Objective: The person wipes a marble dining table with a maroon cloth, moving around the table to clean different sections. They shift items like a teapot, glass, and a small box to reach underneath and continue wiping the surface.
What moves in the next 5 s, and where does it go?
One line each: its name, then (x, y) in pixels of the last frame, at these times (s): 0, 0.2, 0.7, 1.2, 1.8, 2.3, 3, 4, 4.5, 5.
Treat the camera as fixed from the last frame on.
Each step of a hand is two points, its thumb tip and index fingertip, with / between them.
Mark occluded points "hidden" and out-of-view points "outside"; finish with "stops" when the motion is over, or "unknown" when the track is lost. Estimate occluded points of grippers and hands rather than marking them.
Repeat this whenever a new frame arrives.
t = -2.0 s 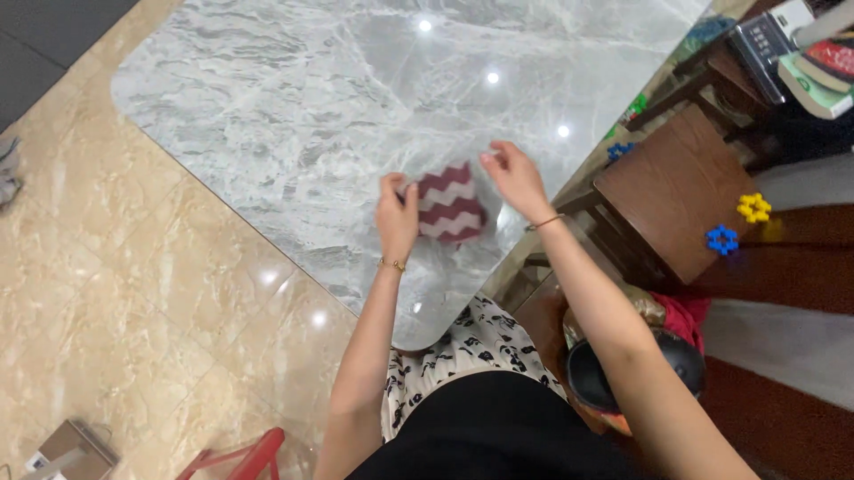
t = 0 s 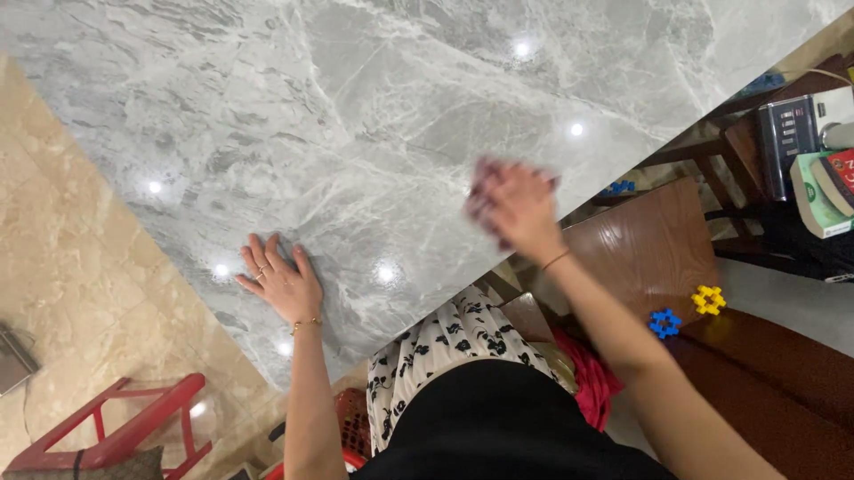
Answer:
maroon zigzag cloth: (507, 203) (555, 134) (398, 242) (601, 145) (602, 9) (577, 74) (593, 117) (733, 56) outside outside
left hand: (299, 250)/(276, 238) (299, 249)/(277, 239) (294, 254)/(269, 242) (466, 198)/(449, 176) (503, 177)/(485, 159) (501, 177)/(485, 156) (496, 172)/(478, 151) (496, 171)/(478, 150) (602, 130)/(585, 111) (657, 94)/(639, 65)
right hand: (478, 208)/(475, 174) (532, 137)/(544, 106) (381, 257)/(367, 227) (580, 148)/(593, 116) (576, 9)/outside (547, 90)/(545, 51) (563, 126)/(570, 82) (711, 56)/(734, 24) outside outside

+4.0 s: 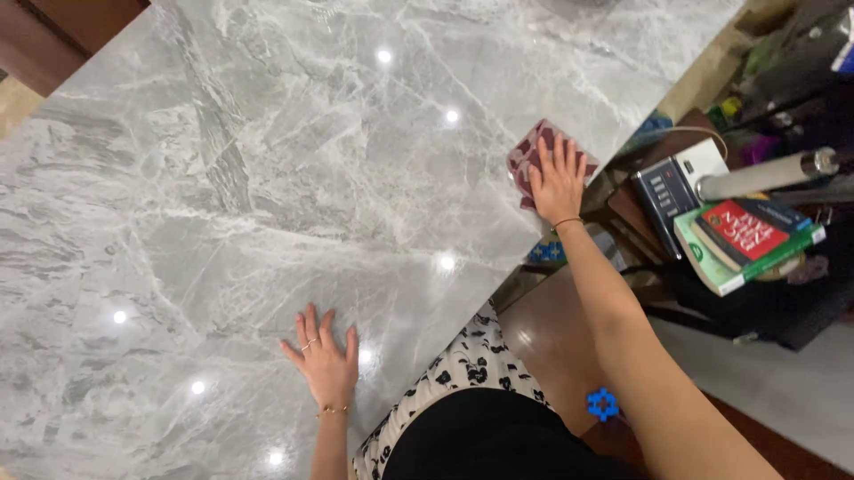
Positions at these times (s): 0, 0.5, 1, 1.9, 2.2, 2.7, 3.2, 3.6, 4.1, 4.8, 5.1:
maroon zigzag cloth: (548, 164) (562, 92) (497, 83) (571, 127) (607, 113) (707, 9) (659, 66) (576, 49) outside (429, 83) outside
left hand: (352, 329)/(331, 312) (447, 261)/(426, 247) (495, 208)/(470, 188) (491, 199)/(466, 179) (491, 194)/(468, 174) (490, 188)/(463, 170) (490, 188)/(465, 170) (498, 189)/(472, 170) stops
right hand: (531, 167)/(540, 138) (542, 96)/(549, 65) (473, 94)/(474, 58) (548, 135)/(547, 103) (590, 118)/(581, 96) outside (643, 67)/(655, 41) (556, 62)/(562, 27) outside (411, 98)/(390, 73) (500, 6)/outside

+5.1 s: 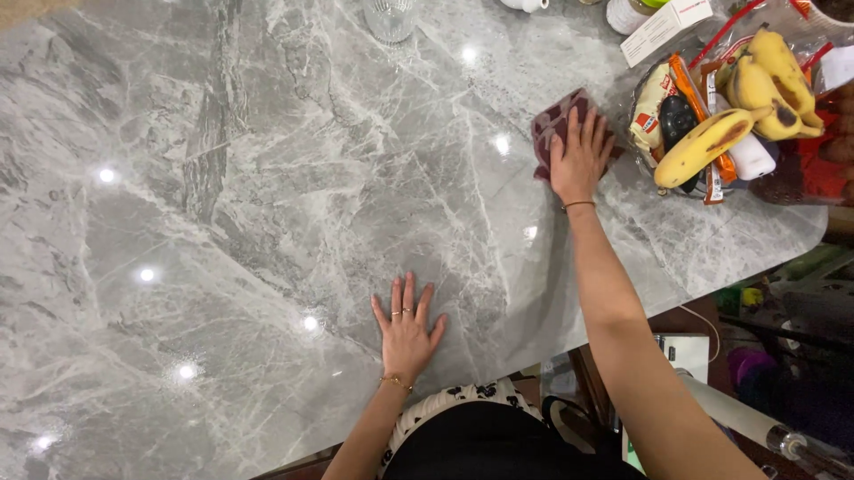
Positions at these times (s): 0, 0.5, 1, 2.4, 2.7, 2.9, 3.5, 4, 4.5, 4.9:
maroon zigzag cloth: (574, 136) (373, 209) (296, 248) outside (157, 270) (193, 290) outside (148, 414) (309, 272) (343, 253)
left hand: (445, 317)/(432, 285) (445, 314)/(429, 288) (324, 310)/(316, 304) (68, 297)/(27, 289) (238, 241)/(218, 218) (272, 258)/(259, 233) (21, 458)/outside (233, 371)/(208, 351) (374, 258)/(366, 227) (302, 253)/(284, 230)
right hand: (549, 134)/(568, 106) (364, 218)/(365, 181) (343, 190)/(343, 175) (324, 239)/(314, 225) (309, 250)/(298, 239) (300, 258)/(286, 247) (303, 274)/(286, 267) (306, 268)/(291, 260) (353, 254)/(340, 233) (324, 279)/(322, 249)

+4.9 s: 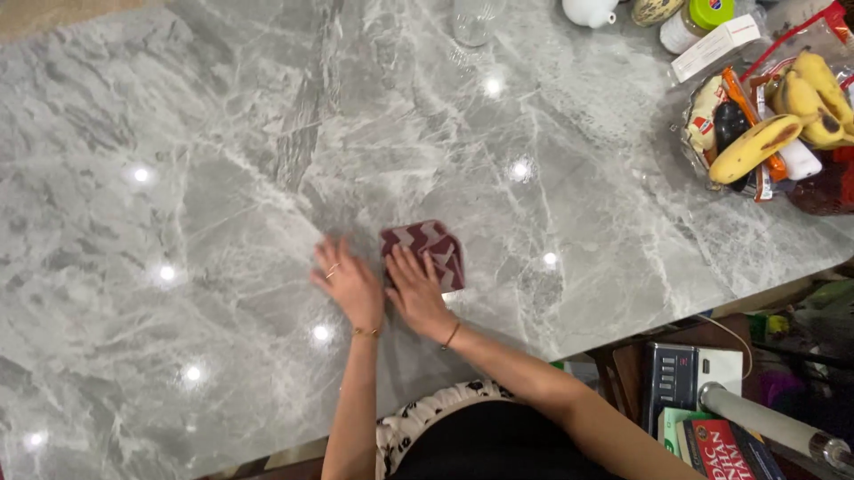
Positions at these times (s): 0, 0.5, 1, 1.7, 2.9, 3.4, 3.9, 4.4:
maroon zigzag cloth: (423, 257) (426, 129) (607, 63) (630, 98) (592, 183) (592, 183) (592, 183) (587, 175)
clear ribbed drinking glass: (474, 20) (474, 20) (474, 20) (474, 20) (471, 38) (589, 78) (622, 67) (633, 67)
left hand: (360, 261)/(346, 238) (380, 237)/(354, 218) (382, 224)/(360, 208) (381, 224)/(361, 207) (382, 231)/(360, 215) stops
right hand: (384, 287)/(384, 257) (385, 167)/(376, 139) (566, 76)/(573, 51) (583, 118)/(603, 92) (456, 56)/(471, 52) (570, 91)/(587, 92) (605, 80)/(623, 78) (557, 201)/(556, 182)

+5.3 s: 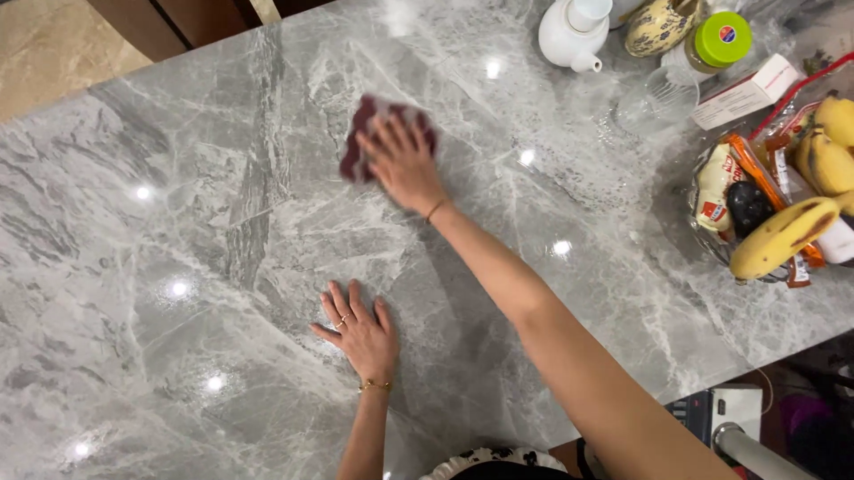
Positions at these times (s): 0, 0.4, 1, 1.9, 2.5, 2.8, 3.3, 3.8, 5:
maroon zigzag cloth: (388, 143) (535, 150) (513, 302) (711, 321) (744, 295) (646, 258) (516, 177) (509, 183) (461, 39)
right hand: (370, 165)/(357, 135) (509, 162)/(511, 130) (483, 300)/(479, 271) (674, 307)/(694, 284) (706, 274)/(730, 255) (603, 257)/(621, 229) (482, 187)/(487, 154) (481, 197)/(480, 164) (444, 60)/(452, 26)

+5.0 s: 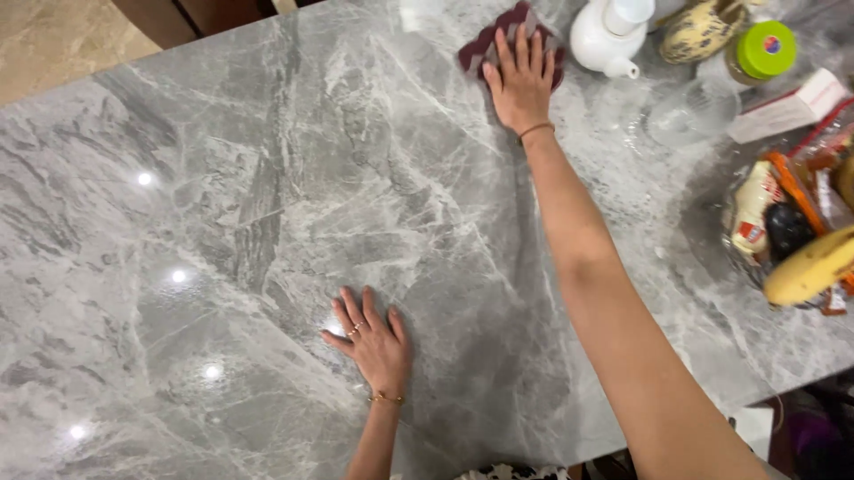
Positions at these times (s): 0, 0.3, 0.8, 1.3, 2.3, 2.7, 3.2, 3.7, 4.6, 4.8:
maroon zigzag cloth: (512, 51) (474, 15) (348, 47) (426, 39) (397, 107) (406, 123) (359, 194) (307, 156) (207, 54) (317, 36)
left hand: (391, 310)/(365, 290) (395, 308)/(368, 289) (397, 309)/(370, 288) (396, 305)/(369, 285) (396, 300)/(370, 279) (397, 301)/(369, 282) (396, 245)/(366, 220) (345, 145)/(312, 121) (245, 36)/(207, 13) (357, 32)/outside
right hand: (485, 68)/(498, 32) (440, 25)/outside (324, 78)/(319, 37) (409, 68)/(402, 32) (387, 137)/(376, 105) (391, 150)/(386, 114) (412, 164)/(397, 135) (416, 150)/(406, 120) (411, 142)/(401, 111) (412, 143)/(401, 113)

